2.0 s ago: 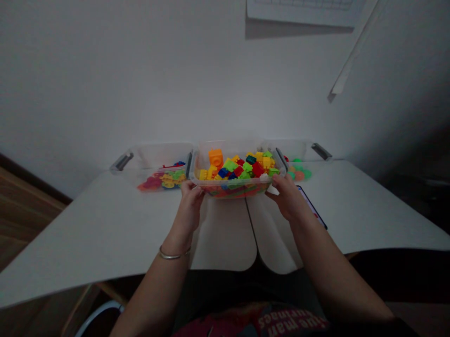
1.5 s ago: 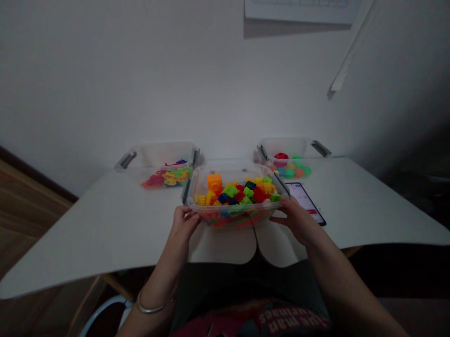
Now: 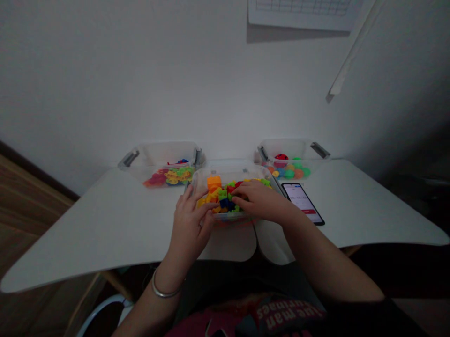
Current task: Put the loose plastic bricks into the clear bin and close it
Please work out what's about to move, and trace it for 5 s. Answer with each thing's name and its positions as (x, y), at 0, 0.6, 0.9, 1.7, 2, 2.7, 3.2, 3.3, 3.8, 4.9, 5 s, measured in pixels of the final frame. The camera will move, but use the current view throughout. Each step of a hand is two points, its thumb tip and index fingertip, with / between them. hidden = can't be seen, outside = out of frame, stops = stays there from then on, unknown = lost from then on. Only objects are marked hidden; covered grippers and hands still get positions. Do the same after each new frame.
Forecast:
clear bin of colorful building bricks: (233, 195) (235, 195) (233, 195) (221, 198) (196, 198) (178, 200) (178, 200) (178, 200) (179, 200) (213, 199) (214, 199)
white lid with gray handle: (229, 167) (229, 167) (229, 167) (229, 167) (229, 167) (231, 172) (230, 171) (230, 171) (231, 168) (247, 153) (248, 154)
left hand: (209, 213)/(218, 208) (208, 214)/(209, 216) (210, 215)/(213, 201) (191, 207)/(191, 188) (216, 211)/(220, 194) (226, 205)/(218, 192) (225, 206)/(218, 193) (225, 206)/(218, 193) (226, 206)/(222, 191) (190, 205)/(185, 185) (185, 206)/(184, 187)
right hand: (231, 200)/(232, 206) (270, 187)/(264, 171) (270, 189)/(265, 169) (259, 194)/(260, 171) (238, 195)/(240, 174) (255, 183)/(251, 180) (255, 183)/(253, 183) (256, 183)/(253, 183) (253, 179)/(253, 180) (285, 182)/(293, 184) (285, 183)/(293, 185)

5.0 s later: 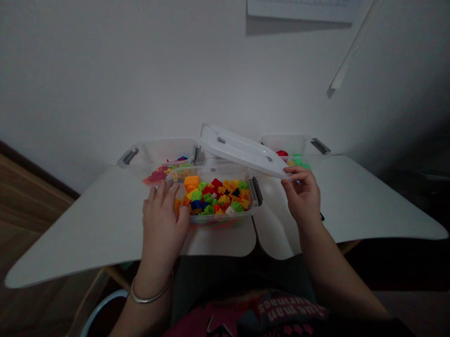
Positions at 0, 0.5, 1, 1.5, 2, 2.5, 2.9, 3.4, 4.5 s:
clear bin of colorful building bricks: (212, 196) (228, 197) (237, 224) stops
white lid with gray handle: (245, 151) (239, 161) (237, 170) (239, 184) (247, 168) (243, 180) (243, 189) (241, 191) (240, 192)
left hand: (183, 203)/(182, 184) (199, 205)/(180, 177) (207, 207)/(168, 176) (184, 195)/(185, 184) (182, 186)/(170, 169) (196, 192)/(192, 173) (198, 197)/(199, 184) (204, 196)/(206, 183) (197, 194)/(192, 174)
right hand: (282, 179)/(290, 181) (279, 186)/(285, 186) (279, 190)/(284, 190) (294, 197)/(306, 190) (296, 183)/(311, 173) (290, 183)/(291, 178) (289, 187)/(285, 184) (283, 190)/(281, 187) (280, 190)/(274, 168)

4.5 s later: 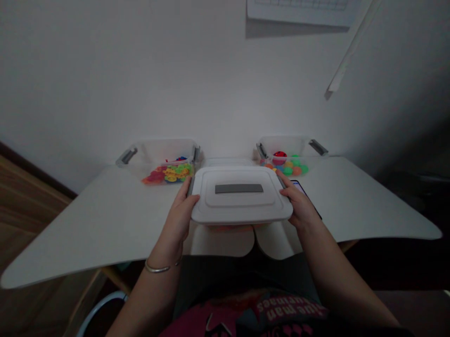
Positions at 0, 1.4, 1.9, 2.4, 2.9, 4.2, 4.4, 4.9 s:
clear bin of colorful building bricks: (238, 227) (238, 221) (238, 222) (183, 225) (161, 232) stops
white lid with gray handle: (240, 193) (238, 190) (231, 189) (210, 190) (172, 195) stops
white lid with gray handle: (228, 162) (228, 162) (228, 162) (228, 162) (228, 162) (229, 171) (232, 169) (250, 156)
white lid with two gray tabs: hidden hidden hidden hidden hidden (233, 185) (236, 183) (249, 180)
left hand: (197, 194)/(192, 174) (199, 189)/(198, 172) (235, 207)/(234, 192) (235, 207)/(234, 192) (221, 199)/(218, 184) (216, 199)/(214, 183) stops
right hand: (279, 191)/(273, 169) (280, 176)/(270, 167) (278, 185)/(269, 169) (257, 185)/(254, 167) (238, 184)/(216, 174) (250, 176)/(251, 176) (257, 175)/(254, 174) (271, 174)/(276, 161)

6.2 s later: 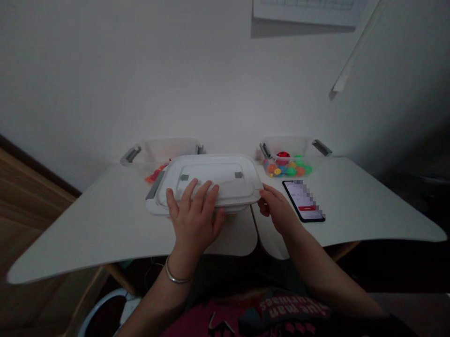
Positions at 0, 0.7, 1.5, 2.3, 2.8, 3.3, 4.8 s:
clear bin of colorful building bricks: (225, 213) (217, 216) (238, 198) (235, 187) (231, 185) (234, 173) (228, 171)
white lid with gray handle: (156, 198) (218, 208) (238, 190) (235, 180) (231, 176) (234, 165) (229, 162)
white lid with gray handle: (212, 178) (220, 177) (238, 166) (236, 155) (231, 153) (234, 147) (233, 143)
white lid with two gray tabs: (224, 203) (220, 203) (239, 186) (235, 174) (232, 171) (234, 161) (228, 156)
left hand: (222, 208)/(222, 188) (187, 198)/(192, 190) (222, 194)/(218, 177) (222, 189)/(210, 170) (218, 185)/(206, 169) (222, 174)/(212, 159) (229, 181)/(231, 159)
right hand: (256, 191)/(254, 196) (264, 188)/(261, 171) (282, 170)/(278, 164) (252, 188)/(263, 176) (249, 186)/(258, 171) (246, 175)/(257, 161) (243, 153)/(243, 157)

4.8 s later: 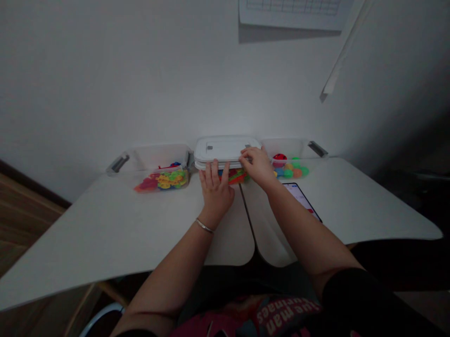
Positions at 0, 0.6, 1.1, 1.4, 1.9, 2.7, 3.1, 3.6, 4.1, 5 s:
white lid with gray handle: (229, 148) (227, 148) (229, 147) (229, 146) (232, 144) (237, 145) (247, 146) (244, 152) (236, 173) (240, 189)
clear bin of flat colorful toys: (152, 169) (152, 169) (151, 168) (151, 169) (143, 184) (192, 208) (226, 197) (227, 198) (234, 227) (234, 227)
left hand: (227, 187)/(229, 164) (227, 188)/(228, 168) (182, 175)/(182, 163) (178, 172)/(179, 172) (172, 195)/(171, 200) (236, 224)/(242, 219) (268, 217)/(270, 207) (260, 209)/(266, 198) (194, 189)/(189, 169) (183, 189)/(180, 173)
right hand: (241, 158)/(240, 162) (240, 160)/(238, 159) (241, 159)/(238, 159) (242, 158)/(239, 159) (243, 156)/(241, 157) (251, 157)/(250, 158) (263, 158)/(262, 160) (260, 165)/(259, 167) (262, 192)/(260, 195) (282, 173)/(274, 162)

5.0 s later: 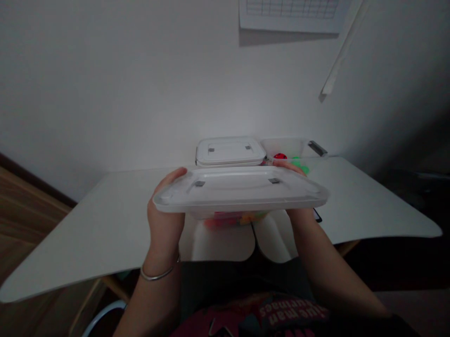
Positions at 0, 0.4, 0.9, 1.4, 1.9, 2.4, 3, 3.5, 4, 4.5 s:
white lid with gray handle: (239, 188) (235, 153) (233, 189) (234, 191) (236, 203) stops
clear bin of flat colorful toys: (234, 219) (234, 219) (234, 219) (234, 219) (234, 219) (235, 236) stops
left hand: (186, 188)/(183, 173) (185, 186)/(176, 168) (183, 198)/(184, 196) (190, 196)/(190, 196) (189, 198)/(190, 199) (195, 194)/(191, 194) (189, 195)/(196, 193) (195, 201)/(190, 183) (204, 199)/(198, 179) (206, 195)/(202, 179)
right hand: (280, 173)/(271, 162) (276, 176)/(277, 169) (281, 188)/(281, 196) (276, 188)/(275, 193) (276, 192)/(285, 204) (272, 184)/(271, 177) (275, 189)/(265, 186) (274, 193)/(270, 172) unknown

